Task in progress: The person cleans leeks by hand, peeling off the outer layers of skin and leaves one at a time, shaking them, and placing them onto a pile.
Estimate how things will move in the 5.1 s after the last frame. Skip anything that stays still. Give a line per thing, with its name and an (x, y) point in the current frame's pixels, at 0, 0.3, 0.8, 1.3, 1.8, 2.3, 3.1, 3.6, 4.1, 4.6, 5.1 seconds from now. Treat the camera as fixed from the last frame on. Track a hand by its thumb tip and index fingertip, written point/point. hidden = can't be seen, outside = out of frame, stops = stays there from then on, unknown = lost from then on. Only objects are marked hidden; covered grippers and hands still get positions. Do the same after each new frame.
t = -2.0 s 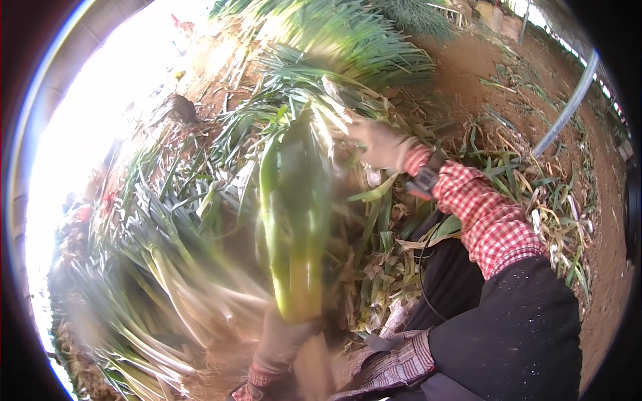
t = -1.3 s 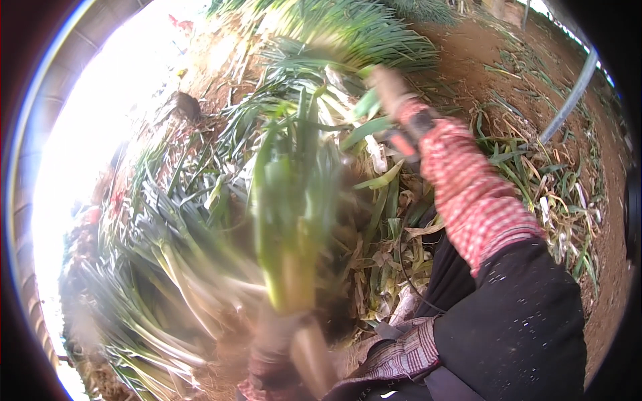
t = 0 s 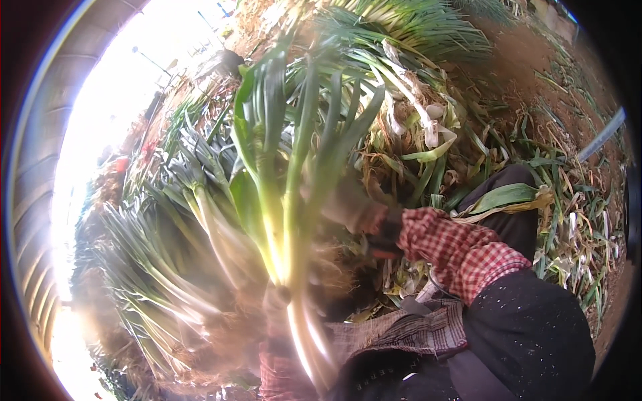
bunch of leeks: (286, 256) (302, 248) (288, 246) (312, 248) (242, 269) hidden hidden hidden hidden hidden hidden
bunch of leeks: hidden hidden hidden hidden hidden hidden (367, 116) (323, 182) (253, 224) (279, 222) (250, 236)
left hand: (276, 295)/(310, 275) (286, 289)/(319, 270) (277, 272)/(307, 241) (309, 282)/(335, 248) (229, 314)/(229, 255) (137, 285)/(125, 283) (359, 127)/(359, 135) (315, 143)/(323, 140) (202, 200)/(208, 199) (230, 194)/(234, 198) (201, 211)/(207, 213)
right hand: (304, 199)/(303, 193) (306, 228)/(298, 222) (403, 285)/(395, 278) (317, 230)/(305, 206) (410, 244)/(411, 228) (408, 101)/(409, 92) (378, 188)/(381, 184) (388, 285)/(385, 271) (398, 242)/(384, 200) (415, 285)/(406, 284) (484, 286)/(474, 256)

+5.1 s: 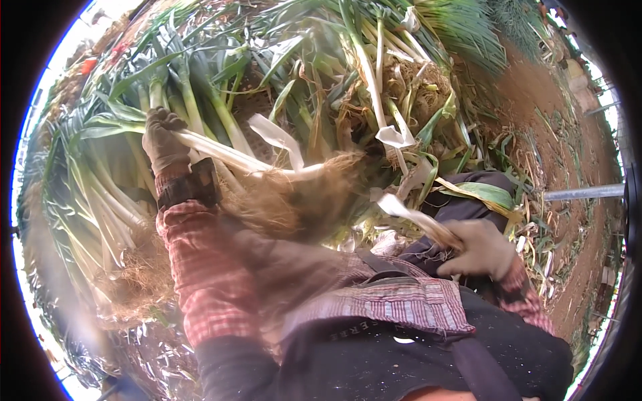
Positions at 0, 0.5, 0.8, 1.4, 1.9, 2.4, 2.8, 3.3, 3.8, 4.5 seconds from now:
bunch of leeks: (201, 145) (191, 167) (221, 142) (297, 121) (209, 138) (238, 136) (256, 128) (194, 146) (183, 146) (255, 111)
left hand: (156, 106)/(162, 109) (155, 123)/(159, 122) (202, 102)/(207, 99) (300, 100)/(315, 107) (171, 97)/(179, 90) (237, 105)/(256, 103) (223, 89)/(246, 79) (145, 116)/(156, 99) (143, 117)/(153, 104) (254, 128)/(281, 120)
right hand: (442, 266)/(438, 233) (355, 221)/(365, 216) (382, 132)/(392, 112) (354, 192)/(360, 182) (390, 187)/(393, 173) (340, 131)/(348, 111) (364, 194)/(357, 196) (368, 207)/(381, 130) (406, 211)/(403, 195) (352, 111)/(357, 115)

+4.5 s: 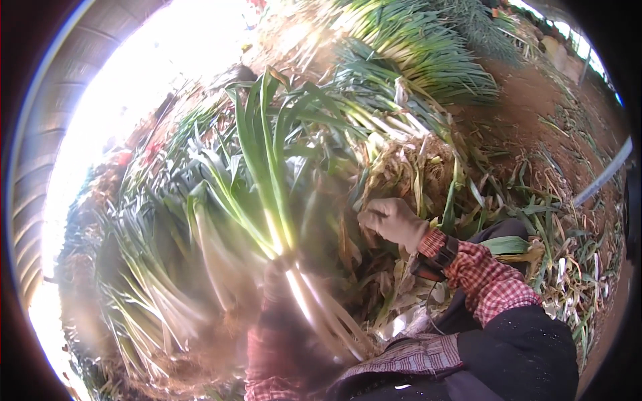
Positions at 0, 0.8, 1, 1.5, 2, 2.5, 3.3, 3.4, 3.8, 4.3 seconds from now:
bunch of leeks: (283, 246) (356, 225) (365, 219) (432, 156) (118, 256) hidden hidden hidden hidden hidden
bunch of leeks: hidden hidden hidden hidden hidden hidden (375, 136) (373, 138) (328, 229) (301, 245)
left hand: (285, 261)/(304, 248) (379, 243)/(380, 225) (383, 235)/(379, 224) (455, 166)/(447, 141) (118, 235)/(104, 220) (151, 289)/(136, 281) (322, 269)/(321, 258) (320, 263)/(318, 253) (288, 219)/(294, 214) (287, 209)/(301, 211)
right hand: (361, 222)/(367, 222) (444, 117)/(446, 119) (455, 162)/(457, 155) (416, 274)/(415, 268) (422, 269)/(421, 259) (393, 277)/(395, 271) (384, 157)/(397, 137) (377, 163)/(390, 148) (353, 279)/(361, 257) (332, 286)/(334, 264)

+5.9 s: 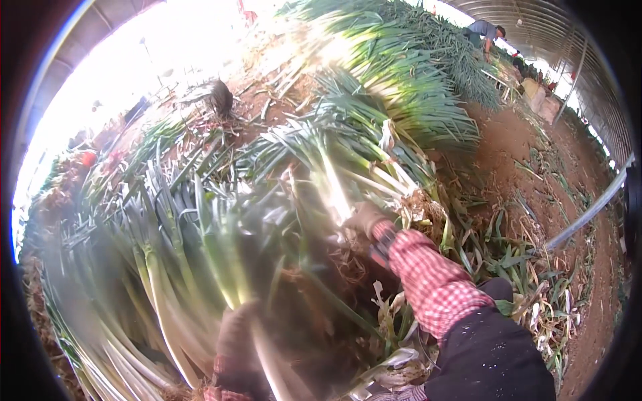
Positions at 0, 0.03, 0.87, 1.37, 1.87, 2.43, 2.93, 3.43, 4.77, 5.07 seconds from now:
bunch of leeks: (243, 301) (243, 300) (213, 328) (273, 333) (267, 333) (317, 328) (296, 332) (247, 339) hidden hidden
bunch of leeks: hidden hidden (319, 262) (319, 262) (319, 262) hidden hidden (336, 229) (305, 329) (301, 345)
left hand: (249, 301)/(255, 300) (251, 302)/(258, 300) (205, 302)/(218, 288) (287, 352)/(285, 351) (282, 340)/(287, 327) (340, 339)/(327, 320) (313, 334)/(315, 318) (202, 334)/(205, 321) (287, 280)/(304, 281) (263, 293)/(288, 296)
right hand: (345, 228)/(354, 217) (343, 231)/(352, 219) (381, 397)/(377, 382) (278, 250)/(290, 248) (425, 238)/(411, 245) (330, 242)/(329, 222) (414, 175)/(411, 183) (335, 261)/(337, 257) (350, 384)/(345, 363) (319, 361)/(315, 361)

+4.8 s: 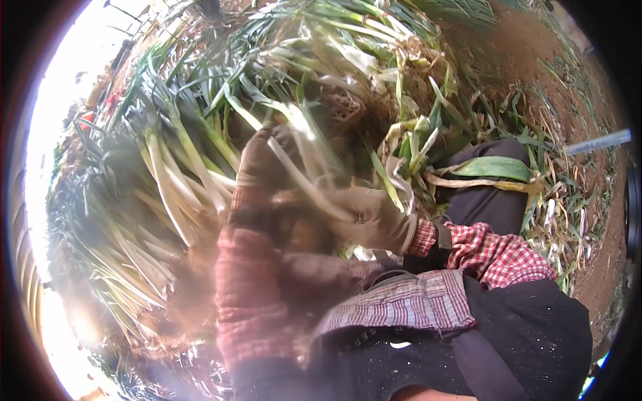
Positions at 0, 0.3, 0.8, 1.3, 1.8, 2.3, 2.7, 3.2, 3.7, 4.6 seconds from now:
bunch of leeks: (283, 158) (278, 175) (170, 169) (178, 139) (194, 130) (189, 147) (186, 163) (195, 145) (337, 78) (295, 87)
left hand: (271, 122)/(290, 122) (239, 128)/(262, 124) (155, 153)/(180, 144) (176, 123)/(200, 119) (199, 107)/(216, 108) (189, 125)/(206, 127) (188, 145)/(205, 142) (172, 111)/(189, 103) (322, 53)/(333, 42) (289, 66)/(294, 67)
right hand: (336, 224)/(329, 198) (303, 197)/(306, 206) (370, 224)/(368, 214) (277, 147)/(271, 134) (355, 229)/(355, 219) (335, 233)/(334, 225) (360, 238)/(362, 232) (370, 210)/(361, 199) (404, 118)/(402, 110) (392, 93)/(389, 79)

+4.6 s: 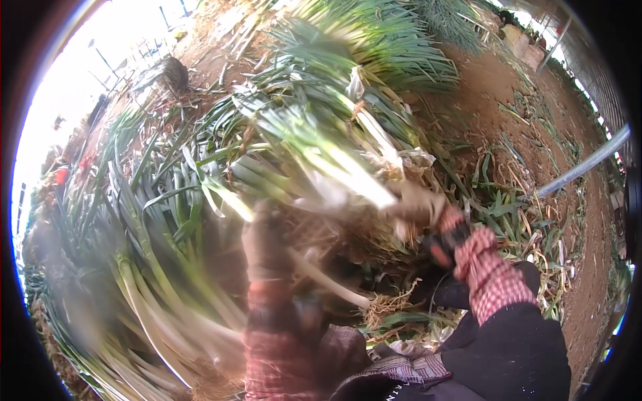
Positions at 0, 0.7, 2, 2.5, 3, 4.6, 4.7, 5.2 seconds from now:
bunch of leeks: (276, 236) (253, 255) (370, 253) (413, 272) (407, 266) (390, 254) (418, 244) (104, 278)
left hand: (266, 201)/(270, 200) (239, 219)/(248, 209) (382, 278)/(382, 256) (417, 300)/(418, 278) (414, 288)/(416, 262) (416, 271)/(415, 258) (439, 265)/(439, 237) (78, 238)/(85, 221)
right hand: (376, 220)/(370, 196) (402, 354)/(395, 346) (456, 131)/(460, 125) (495, 144)/(485, 121) (526, 172)/(529, 166) (450, 246)/(448, 243) (446, 289)/(441, 281) (427, 284)/(425, 271)

